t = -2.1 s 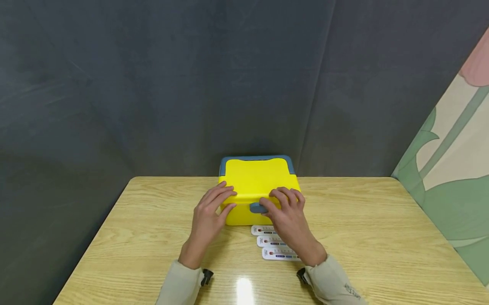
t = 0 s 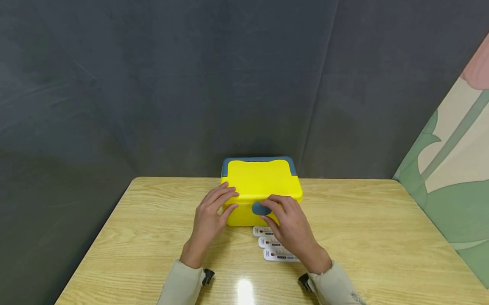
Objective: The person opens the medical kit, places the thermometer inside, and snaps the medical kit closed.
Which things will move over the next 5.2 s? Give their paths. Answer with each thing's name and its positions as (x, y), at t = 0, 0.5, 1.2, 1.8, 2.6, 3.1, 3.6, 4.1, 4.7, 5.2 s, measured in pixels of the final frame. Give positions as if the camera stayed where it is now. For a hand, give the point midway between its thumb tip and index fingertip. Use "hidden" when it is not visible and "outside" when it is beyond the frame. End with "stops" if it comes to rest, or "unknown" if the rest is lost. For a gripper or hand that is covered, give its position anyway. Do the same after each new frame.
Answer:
left hand: (244, 200) (244, 201) (244, 200) (243, 201) (233, 196) stops
right hand: (267, 211) (268, 212) (268, 225) (271, 222) (306, 197) (302, 198) stops

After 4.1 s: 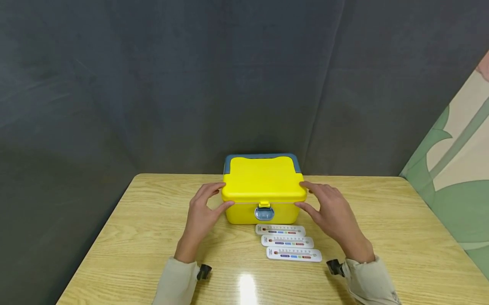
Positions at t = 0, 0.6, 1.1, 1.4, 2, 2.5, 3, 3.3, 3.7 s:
right hand: (306, 196) (306, 195) (306, 194) (306, 194) (307, 192) (304, 198) (306, 191) (307, 183) (307, 177)

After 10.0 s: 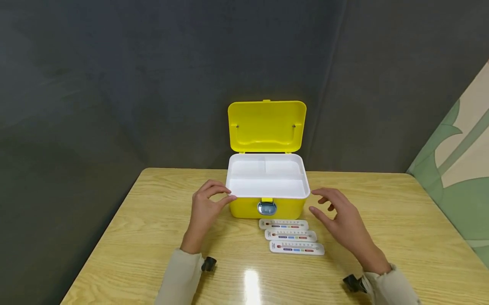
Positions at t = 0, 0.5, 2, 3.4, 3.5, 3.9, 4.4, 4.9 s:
white flat thermometer: (296, 247) (296, 247) (295, 248) (293, 249) (292, 249) (286, 251) stops
right hand: (318, 202) (311, 228) (303, 253) (302, 255) stops

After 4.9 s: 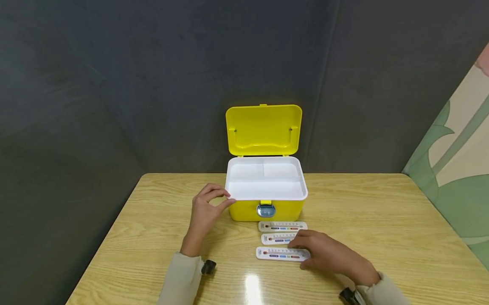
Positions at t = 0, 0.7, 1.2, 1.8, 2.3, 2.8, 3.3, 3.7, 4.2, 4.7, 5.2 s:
white flat thermometer: (283, 254) (281, 254) (280, 254) (278, 252) (277, 253) (277, 254) (276, 253) (276, 252) (276, 248) (278, 244) (278, 239)
right hand: (299, 258) (294, 261) (293, 257) (290, 253) (290, 254) (290, 253) (290, 253) (291, 252) (291, 248) (294, 244) (296, 240)

